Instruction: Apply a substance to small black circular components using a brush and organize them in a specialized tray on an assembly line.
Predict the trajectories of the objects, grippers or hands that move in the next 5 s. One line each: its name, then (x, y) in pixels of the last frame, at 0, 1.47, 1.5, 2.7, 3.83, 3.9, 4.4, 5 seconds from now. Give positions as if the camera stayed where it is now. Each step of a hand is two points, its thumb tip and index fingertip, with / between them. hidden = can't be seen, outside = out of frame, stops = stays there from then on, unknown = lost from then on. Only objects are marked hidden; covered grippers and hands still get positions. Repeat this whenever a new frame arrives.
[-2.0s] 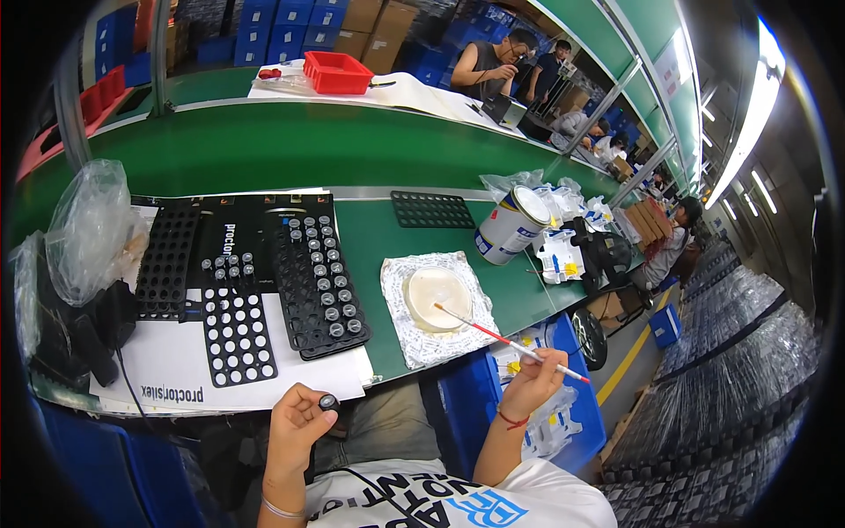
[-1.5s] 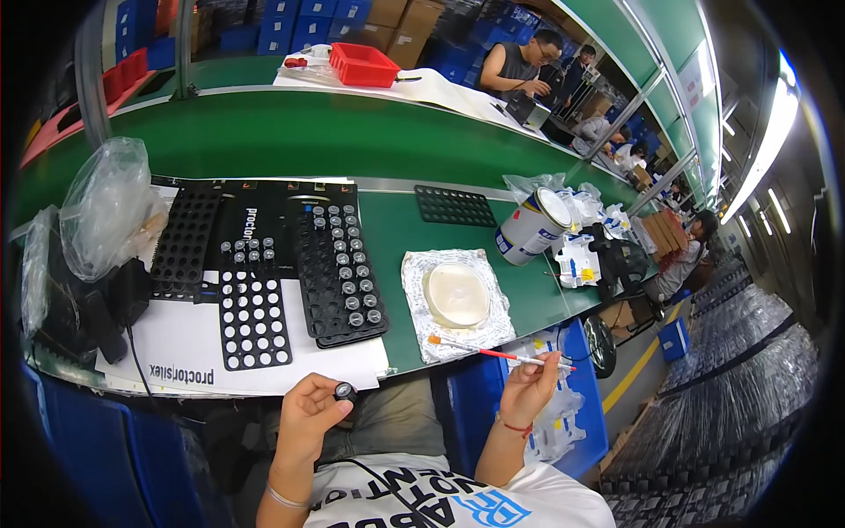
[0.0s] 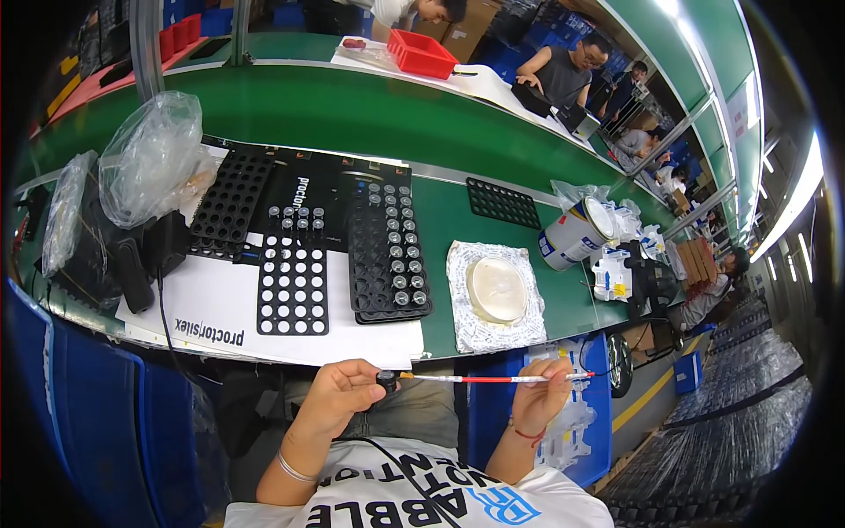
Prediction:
small black round component: (385, 379) (373, 380) (373, 380) (271, 229) stops
left hand: (380, 391)/(379, 378) (367, 389)/(376, 377) (365, 389)/(374, 375) (266, 234)/(262, 234) stops
right hand: (567, 371)/(549, 375) (552, 358)/(535, 365) (553, 358)/(536, 364) unknown

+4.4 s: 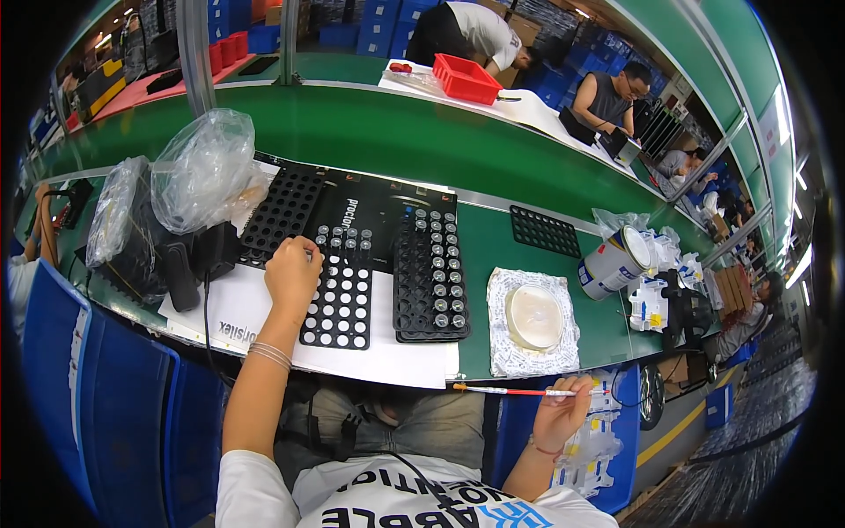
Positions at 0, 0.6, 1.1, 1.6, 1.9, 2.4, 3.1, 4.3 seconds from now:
red and white thin brush: (527, 392) (528, 392) (531, 391) (549, 396) (551, 398) (561, 389) (575, 376) (584, 376)
small black round component: (421, 224) (421, 224) (421, 224) (414, 227) (413, 226) (387, 323) (394, 415) (406, 409)
left hand: (312, 251)/(310, 253) (309, 252)/(307, 254) (396, 244)/(390, 234) (406, 233)/(398, 221) (407, 231)/(398, 220) (382, 321)/(374, 305) (391, 426)/(376, 403) (403, 422)/(396, 401)

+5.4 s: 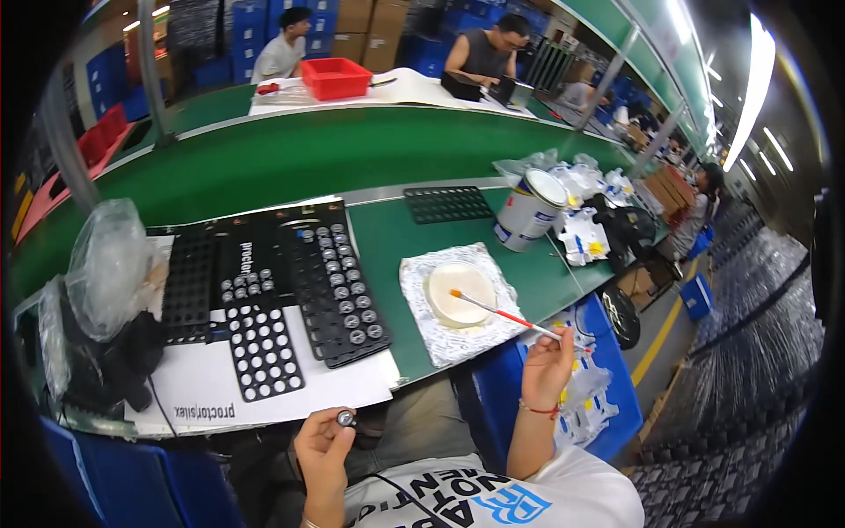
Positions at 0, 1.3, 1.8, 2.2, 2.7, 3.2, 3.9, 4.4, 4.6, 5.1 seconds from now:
red and white thin brush: (520, 321) (451, 394) (453, 395) (451, 395) (453, 388) (453, 398) (458, 388) (475, 375) (479, 373) (482, 369)
small black round component: (346, 418) (344, 413) (341, 412) (341, 414) (342, 415) (342, 413) (336, 415) (253, 305) (264, 296) (270, 296)
left hand: (351, 431)/(340, 413) (342, 426)/(337, 410) (344, 422)/(333, 411) (344, 423)/(334, 413) (333, 422)/(342, 410) (343, 423)/(333, 411) (330, 423)/(330, 406) (255, 316)/(249, 302) (269, 305)/(259, 291) (271, 306)/(260, 297)
right hand: (573, 333)/(560, 332) (512, 372)/(501, 378) (520, 370)/(505, 378) (513, 372)/(500, 380) (516, 369)/(502, 376) (520, 371)/(505, 380) (524, 363)/(509, 371) (540, 358)/(524, 367) (540, 357)/(528, 366) unknown

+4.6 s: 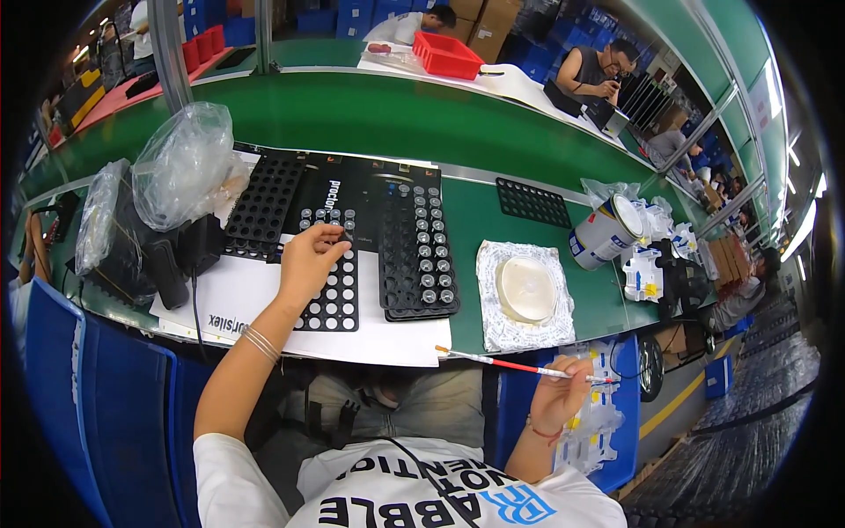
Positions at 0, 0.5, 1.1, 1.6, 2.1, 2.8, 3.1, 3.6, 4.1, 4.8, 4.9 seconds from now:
red and white thin brush: (527, 368) (530, 366) (533, 363) (532, 358) (532, 357) (534, 357) (536, 357) (538, 360) (535, 361) (555, 353) (557, 354)
left hand: (346, 247)/(339, 232) (347, 249)/(338, 238) (353, 246)/(342, 240) (354, 243)/(343, 238) (356, 246)/(344, 237) (357, 245)/(344, 240) (356, 245)/(344, 240) (352, 246)/(339, 241) (349, 247)/(334, 240) (400, 196)/(392, 182) (400, 198)/(392, 184)

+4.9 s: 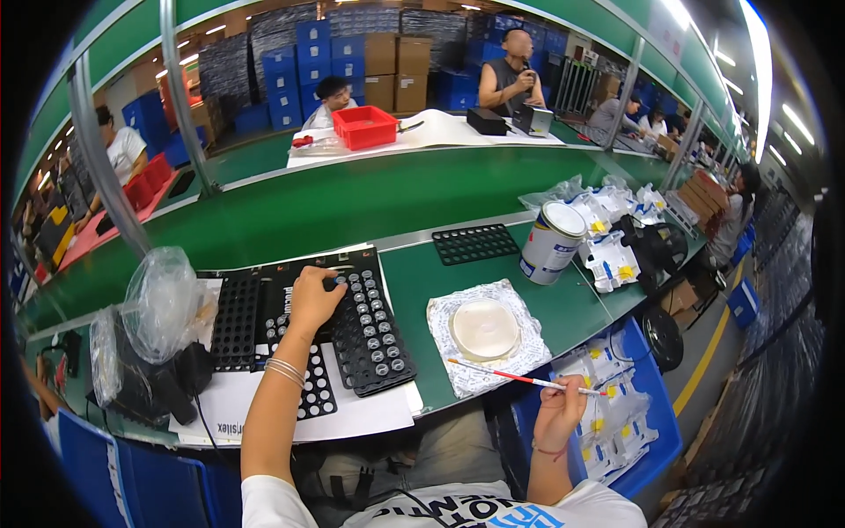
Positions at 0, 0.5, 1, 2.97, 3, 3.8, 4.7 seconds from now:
red and white thin brush: (528, 379) (537, 376) (551, 372) (476, 419) stops
small black round component: (341, 280) (336, 290) (365, 461) (373, 431) stops
left hand: (342, 287)/(332, 276) (335, 302)/(327, 289) (371, 467)/(363, 449) (374, 443)/(369, 428) stops
right hand: (580, 378)/(567, 383) (583, 379)/(571, 384) (575, 379)/(565, 380) (546, 395)/(529, 404) (545, 396)/(528, 405) (530, 392)/(515, 402) (538, 392)/(522, 402)

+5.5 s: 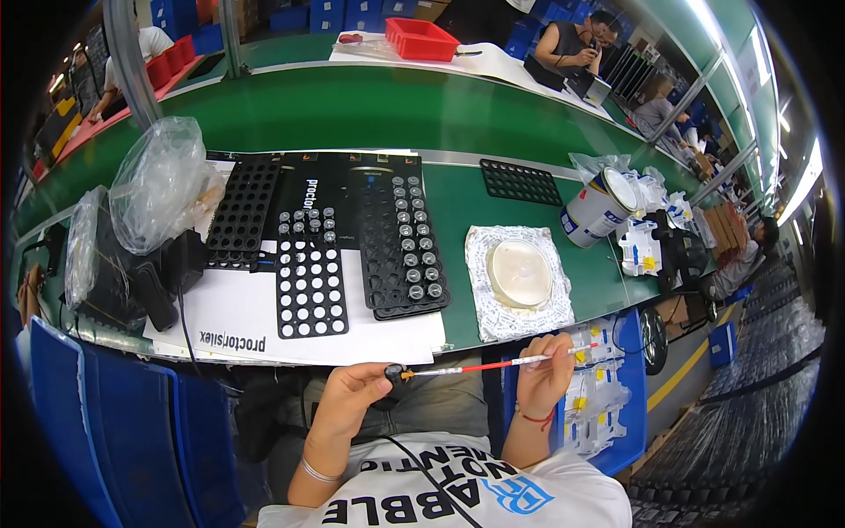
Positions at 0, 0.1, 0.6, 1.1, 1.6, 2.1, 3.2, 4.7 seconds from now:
red and white thin brush: (499, 364) (501, 366) (522, 360) (531, 358) (529, 360) (529, 361) (526, 360) (533, 355)
small black round component: (395, 374) (396, 377) (328, 296) (314, 234) (308, 238) (308, 238) (314, 239) (317, 240)
left hand: (387, 382)/(394, 366) (387, 381)/(396, 367) (335, 309)/(327, 290) (312, 244)/(303, 235) (307, 248)/(297, 238) (306, 248)/(296, 240) (311, 251)/(304, 239) (315, 249)/(306, 242)
right hand: (570, 345)/(552, 355) (572, 346)/(553, 354) (591, 347)/(575, 356) stops

